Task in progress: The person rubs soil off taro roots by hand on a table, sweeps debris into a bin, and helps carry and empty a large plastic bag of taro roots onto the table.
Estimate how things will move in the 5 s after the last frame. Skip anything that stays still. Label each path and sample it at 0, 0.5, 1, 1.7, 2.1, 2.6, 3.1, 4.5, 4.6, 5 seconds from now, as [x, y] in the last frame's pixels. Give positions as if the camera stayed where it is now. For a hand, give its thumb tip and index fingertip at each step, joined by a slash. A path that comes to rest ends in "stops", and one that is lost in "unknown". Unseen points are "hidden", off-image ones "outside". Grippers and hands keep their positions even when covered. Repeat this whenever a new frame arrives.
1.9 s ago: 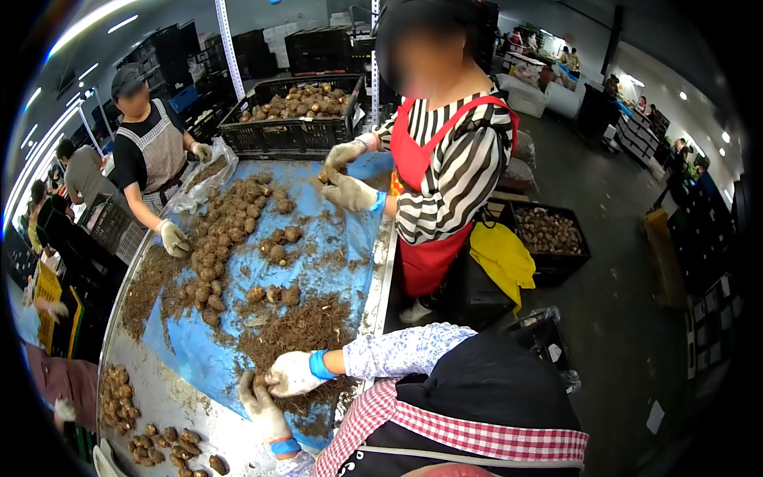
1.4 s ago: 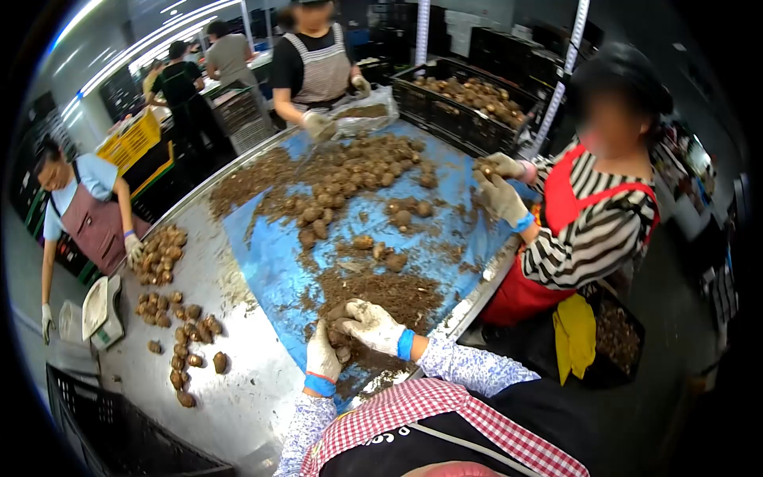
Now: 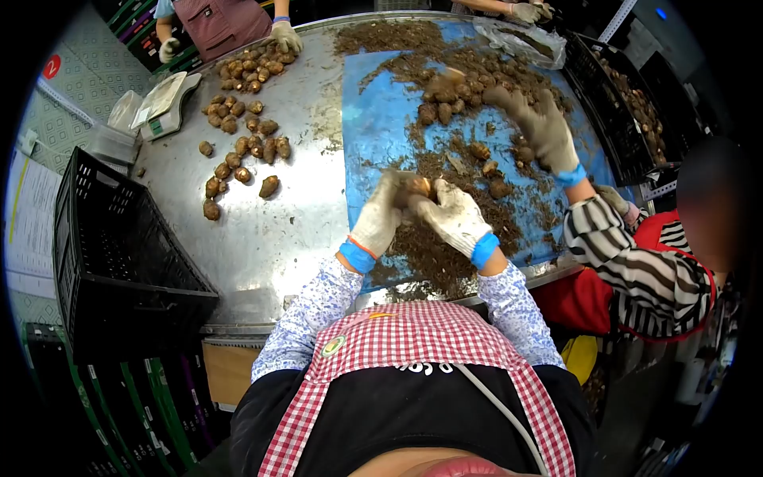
large taro root with pale cut end: [412, 188] [392, 188] [389, 183] [401, 186] [378, 183] [393, 195] [404, 197] [396, 200] [394, 195] [372, 180]
left hand: [388, 176]/[411, 177] [365, 166]/[394, 172] [367, 171]/[389, 171] [377, 169]/[402, 171] [354, 165]/[390, 168] [371, 178]/[393, 176] [390, 193]/[404, 177] [377, 185]/[397, 179] [376, 182]/[397, 176] [375, 167]/[375, 162]
right hand: [418, 204]/[430, 196] [430, 197]/[435, 191] [418, 213]/[427, 206] [429, 187]/[428, 183] [428, 211]/[433, 207] [415, 208]/[422, 208] [416, 208]/[422, 203] [417, 209]/[423, 211] [430, 197]/[434, 199] [463, 179]/[460, 179]

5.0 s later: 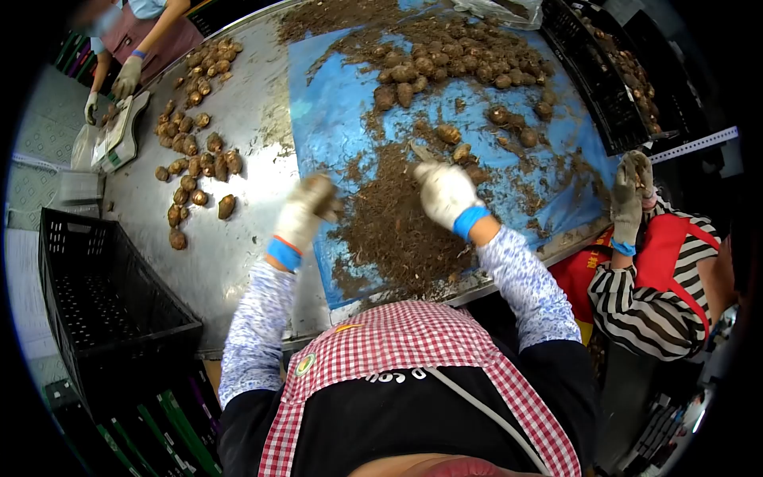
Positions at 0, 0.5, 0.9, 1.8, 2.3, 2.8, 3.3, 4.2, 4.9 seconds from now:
large taro root with pale cut end: [322, 197] [229, 87] hidden hidden hidden hidden hidden hidden hidden
oval brown taro root: [448, 134] [398, 144] [391, 162] [370, 193] [371, 181] [384, 199] [386, 202] [384, 204] [246, 159]
left hand: [322, 183]/[324, 173] [342, 131]/[338, 124] [389, 180]/[379, 166] [346, 184]/[346, 156] [347, 186]/[360, 171] [360, 189]/[369, 182] [365, 206]/[375, 184] [360, 195]/[372, 192] [258, 152]/[235, 143]
right hand: [428, 178]/[425, 176] [406, 154]/[405, 135] [396, 170]/[399, 164] [374, 184]/[364, 185] [368, 217]/[383, 204] [382, 212]/[371, 182] [393, 207]/[385, 181] [381, 227]/[377, 185] [456, 162]/[469, 150]

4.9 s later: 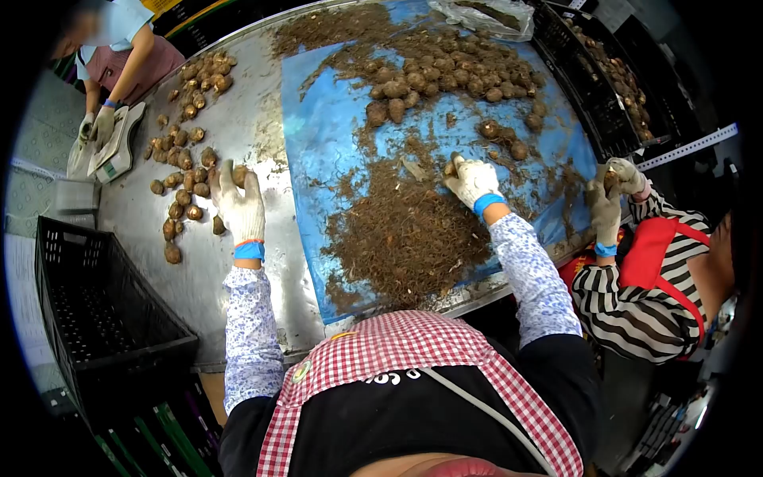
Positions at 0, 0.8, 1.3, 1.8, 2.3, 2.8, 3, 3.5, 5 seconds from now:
oval brown taro root: [240, 175] [224, 183] stops
knobby brown taro root: [452, 169] [380, 184] [358, 225] [334, 208] [340, 228] [347, 248] [353, 249] [331, 263] [319, 222]
left hand: [252, 171]/[230, 162] [372, 189]/[367, 176] [344, 207]/[343, 192] [300, 199]/[322, 188] [307, 224]/[321, 213] [341, 244]/[341, 232] [330, 248]/[330, 233] [308, 226]/[309, 213] [296, 224]/[322, 203]
right hand: [447, 179]/[460, 166] [385, 197]/[380, 177] [361, 206]/[359, 193] [377, 202]/[378, 189] [377, 226]/[367, 194] [351, 233]/[352, 223] [367, 213]/[369, 215] [335, 272]/[329, 232] [325, 225]/[315, 199]

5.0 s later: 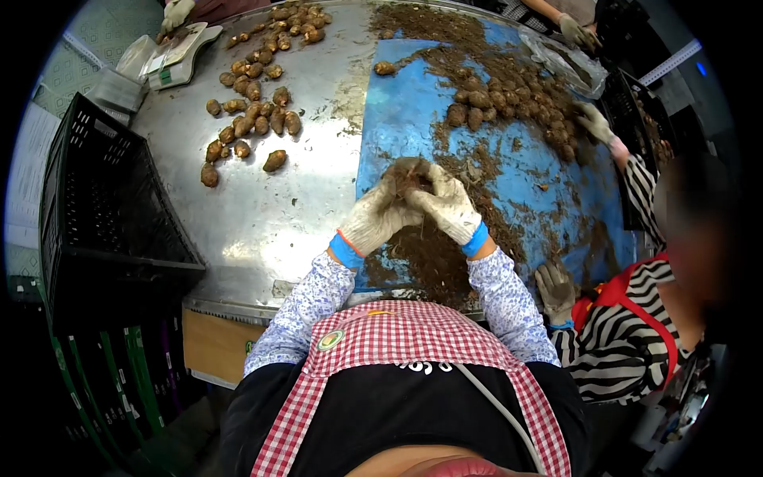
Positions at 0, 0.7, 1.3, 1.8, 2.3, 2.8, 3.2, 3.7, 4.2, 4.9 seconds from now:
knobby brown taro root: [408, 185] [426, 215] [422, 204] [433, 225] [424, 217] [439, 218] [440, 216] [446, 209] [449, 221] [457, 212]
left hand: [383, 180]/[407, 171] [397, 205]/[422, 191] [393, 199]/[421, 190] [422, 189]/[455, 202] [404, 185]/[443, 216] [421, 198]/[442, 208] [417, 190]/[451, 203] [435, 196]/[450, 190] [448, 207]/[455, 195] [440, 207]/[461, 186]
right hand: [414, 189]/[409, 164] [440, 215]/[437, 196] [480, 196]/[480, 179] [446, 218]/[440, 204] [469, 196]/[462, 190] [460, 210]/[455, 200] [448, 224]/[450, 191] [458, 214]/[463, 195] [456, 226]/[464, 228] [498, 217]/[498, 208]

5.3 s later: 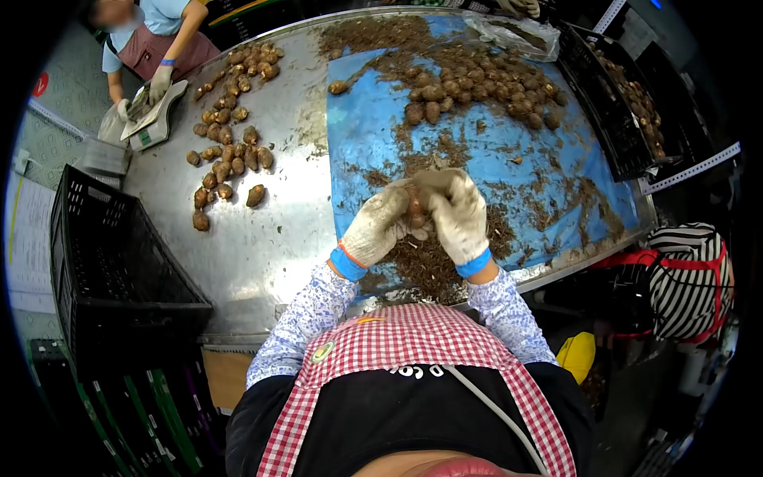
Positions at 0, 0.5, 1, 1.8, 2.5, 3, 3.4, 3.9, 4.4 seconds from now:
knobby brown taro root: [415, 206] [416, 198] [413, 215] [410, 219] [430, 253] [431, 253] [461, 264] [280, 162] hidden
left hand: [393, 194]/[415, 179] [396, 187]/[415, 182] [399, 199]/[422, 199] [388, 205]/[413, 200] [427, 250]/[438, 236] [420, 226]/[444, 241] [452, 235]/[465, 254] [277, 151]/[288, 146] [473, 162]/[480, 161]
right hand: [422, 195]/[428, 175] [419, 209]/[433, 200] [425, 208]/[421, 186] [447, 221]/[445, 221] [433, 264]/[434, 260] [439, 270]/[451, 238] [474, 269]/[479, 274] [549, 284]/[554, 268] [590, 327]/[580, 325]

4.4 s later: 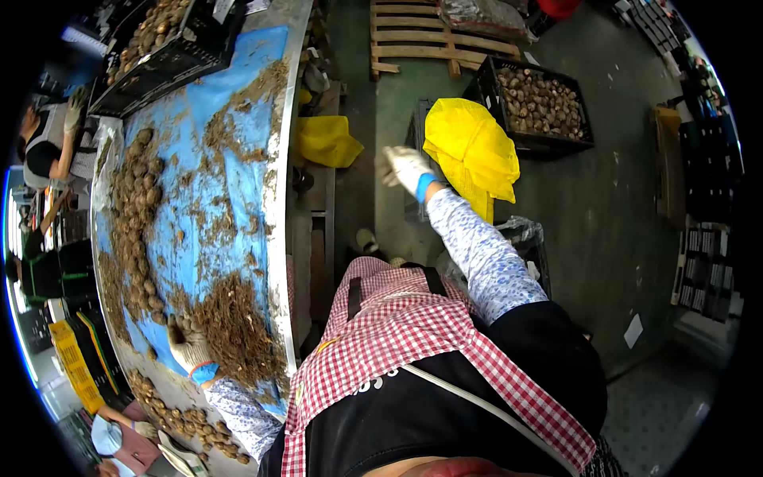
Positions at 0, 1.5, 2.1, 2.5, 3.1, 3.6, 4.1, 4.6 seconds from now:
left hand: [169, 328]/[169, 316] [182, 50]/[196, 45] outside outside outside outside outside outside
right hand: [386, 150]/[382, 162] [465, 139]/[465, 146] [489, 49]/[481, 51] [493, 23]/[484, 25] outside outside stops

